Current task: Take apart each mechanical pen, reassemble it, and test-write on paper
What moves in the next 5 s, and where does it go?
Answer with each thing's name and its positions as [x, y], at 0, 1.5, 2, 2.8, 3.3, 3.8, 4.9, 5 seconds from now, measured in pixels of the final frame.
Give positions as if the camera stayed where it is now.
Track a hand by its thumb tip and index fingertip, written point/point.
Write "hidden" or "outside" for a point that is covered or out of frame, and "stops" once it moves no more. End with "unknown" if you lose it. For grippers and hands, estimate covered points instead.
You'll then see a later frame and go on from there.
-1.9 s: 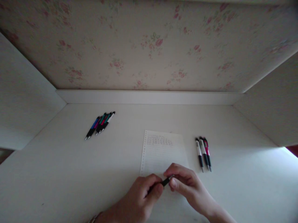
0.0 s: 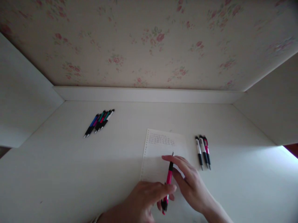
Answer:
pink pen with black grip: [168, 182] [175, 143] [176, 143] [172, 177] [169, 173] [225, 144] [215, 152] [215, 152]
sheet of lined paper: [166, 161] [168, 158] [168, 158] [168, 158] [168, 158] [170, 166] [162, 157] [162, 157]
left hand: outside/[174, 190] [174, 208]/[173, 202] [174, 207]/[173, 201] outside/[171, 199] [172, 209]/[172, 196] [163, 189]/[168, 191] [107, 125]/[104, 124] [107, 123]/[104, 123]
right hand: [172, 168]/[163, 159] [163, 141]/[164, 145] [164, 140]/[164, 145] [158, 157]/[167, 169] [161, 158]/[162, 163] [217, 147]/[225, 138] [194, 157]/[191, 152] [193, 157]/[190, 152]

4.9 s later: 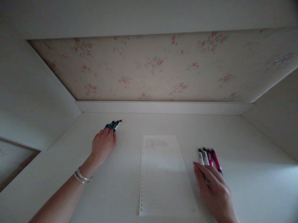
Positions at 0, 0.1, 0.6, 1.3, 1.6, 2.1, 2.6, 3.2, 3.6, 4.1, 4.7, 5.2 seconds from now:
white pen with black clip: [117, 125] [117, 125] [118, 125] [152, 152] [148, 154] [148, 156] [153, 171] [152, 178] [156, 185] [155, 190] [146, 203] [145, 197]
silver pen tip cone: hidden hidden hidden hidden [158, 169] [165, 172] hidden hidden hidden hidden hidden hidden
black rubber grip sleeve: hidden hidden hidden [153, 164] [154, 162] [158, 166] [165, 167] [160, 175] [159, 183] [159, 187] [158, 193] [158, 186]
left hand: [115, 134]/[113, 133] [115, 133]/[112, 132] [114, 132]/[114, 133] [154, 163]/[154, 172] [151, 161]/[153, 171] [149, 160]/[148, 152] [155, 176]/[156, 171] [156, 182]/[160, 173] [158, 190]/[164, 187] [162, 184]/[160, 197] [161, 186]/[161, 201] [158, 180]/[157, 186]
right hand: [196, 170]/[193, 165] [195, 171]/[191, 165] [191, 175]/[186, 170] [152, 186]/[148, 165] [160, 175]/[153, 162] [163, 173]/[163, 172] [172, 160]/[171, 163] [164, 166]/[171, 183] [161, 174]/[167, 191] [164, 178]/[162, 194] [165, 184]/[164, 199] [161, 173]/[165, 184]

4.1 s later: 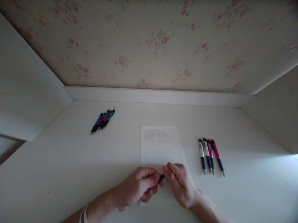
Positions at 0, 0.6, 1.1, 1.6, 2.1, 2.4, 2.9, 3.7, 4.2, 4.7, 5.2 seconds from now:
white pen with black clip: [157, 181] [147, 194] [146, 187] [146, 185] [145, 185] [144, 182] [146, 178] [150, 185] [149, 175] [149, 184] [150, 196]
silver pen tip cone: hidden hidden hidden [164, 167] [165, 167] [168, 155] [164, 157] [158, 160] stops
black rubber grip sleeve: [161, 178] [161, 184] [159, 176] [157, 174] [157, 173] [155, 168] [155, 162] [164, 162] [164, 164] [163, 159] [163, 159]
black tapered pen front section: hidden hidden hidden hidden hidden hidden hidden [160, 167] [155, 158] [161, 169] [163, 171]
left hand: [164, 174]/[160, 186] [162, 176]/[162, 190] [159, 170]/[157, 176] [158, 168]/[154, 175] [158, 168]/[154, 174] [155, 162]/[154, 170] [153, 162]/[157, 164] [162, 171]/[165, 178] [153, 160]/[159, 167] [161, 170]/[161, 179] [162, 172]/[163, 191]
right hand: [165, 168]/[163, 183] [167, 174]/[165, 189] [162, 163]/[165, 173] [163, 163]/[164, 171] [166, 161]/[165, 164] [169, 155]/[166, 154] [163, 166]/[155, 165] [167, 155]/[164, 158] [162, 160]/[165, 167] [161, 164]/[164, 175] [163, 166]/[163, 180]

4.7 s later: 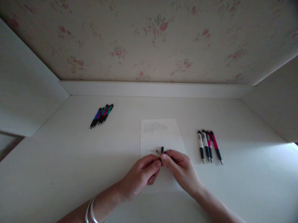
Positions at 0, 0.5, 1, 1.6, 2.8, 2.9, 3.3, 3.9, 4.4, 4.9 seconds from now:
white pen with black clip: [150, 174] [151, 184] stops
left hand: [162, 161]/[161, 168] [162, 162]/[164, 179] [163, 163]/[164, 176] stops
right hand: [161, 155]/[164, 165] [164, 157]/[163, 170] [162, 159]/[161, 147] [165, 158]/[164, 142] [164, 159]/[164, 144] [164, 158]/[164, 146] [164, 157]/[163, 144] [163, 160]/[165, 144] [166, 157]/[164, 142] [164, 157]/[167, 162]

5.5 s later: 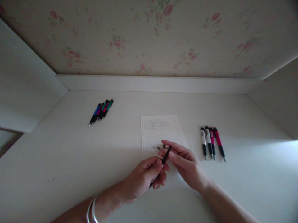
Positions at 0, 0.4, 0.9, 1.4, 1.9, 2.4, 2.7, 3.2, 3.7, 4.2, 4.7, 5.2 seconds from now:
white pen with black clip: [153, 180] [153, 180] [153, 178] [152, 176] [153, 180] [153, 179] [153, 179] [153, 182] [153, 183] [156, 172] [160, 171] [175, 148]
black tapered pen front section: [167, 155] [173, 148] [176, 144] [170, 148] stops
thin ink refill: hidden [165, 160] [165, 158] [162, 155] [166, 159] [165, 156] [166, 155] [185, 144] [175, 147] stops
left hand: [163, 159]/[165, 172] [165, 161]/[167, 170] [163, 162]/[166, 167] [162, 158]/[162, 164] [165, 162]/[164, 169] [164, 161]/[164, 167] [164, 160]/[164, 167] [166, 162]/[167, 170] [166, 162]/[166, 170] [163, 161]/[169, 157] [161, 156]/[167, 157] [154, 150]/[165, 154]
right hand: [169, 153]/[163, 144] [174, 150]/[173, 140] [172, 141]/[177, 134] [171, 144]/[169, 145] [172, 142]/[170, 152] [170, 144]/[177, 153] [176, 140]/[177, 154] [178, 136]/[186, 149] [177, 140]/[180, 149] [176, 140]/[178, 149] [164, 155]/[168, 168] [176, 139]/[178, 144]

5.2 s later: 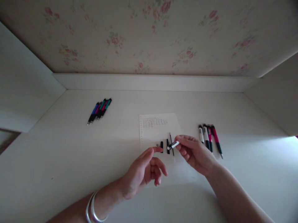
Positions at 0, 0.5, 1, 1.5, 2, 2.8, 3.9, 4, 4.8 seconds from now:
white pen with black clip: [173, 146] [162, 160] [156, 160] [156, 157] [151, 143] [151, 146] stops
left hand: [152, 148]/[163, 152] [161, 158]/[164, 156] [162, 160]/[164, 158] [154, 159]/[155, 159] [154, 154]/[157, 149] [174, 202]/[164, 206] [175, 198]/[163, 202] stops
right hand: [174, 137]/[176, 141] [168, 150]/[166, 155] [165, 156]/[160, 157] [169, 152]/[165, 152] [177, 142]/[173, 144] [180, 135]/[181, 145] [178, 135]/[179, 146] [178, 135]/[179, 146] [173, 133]/[174, 141]

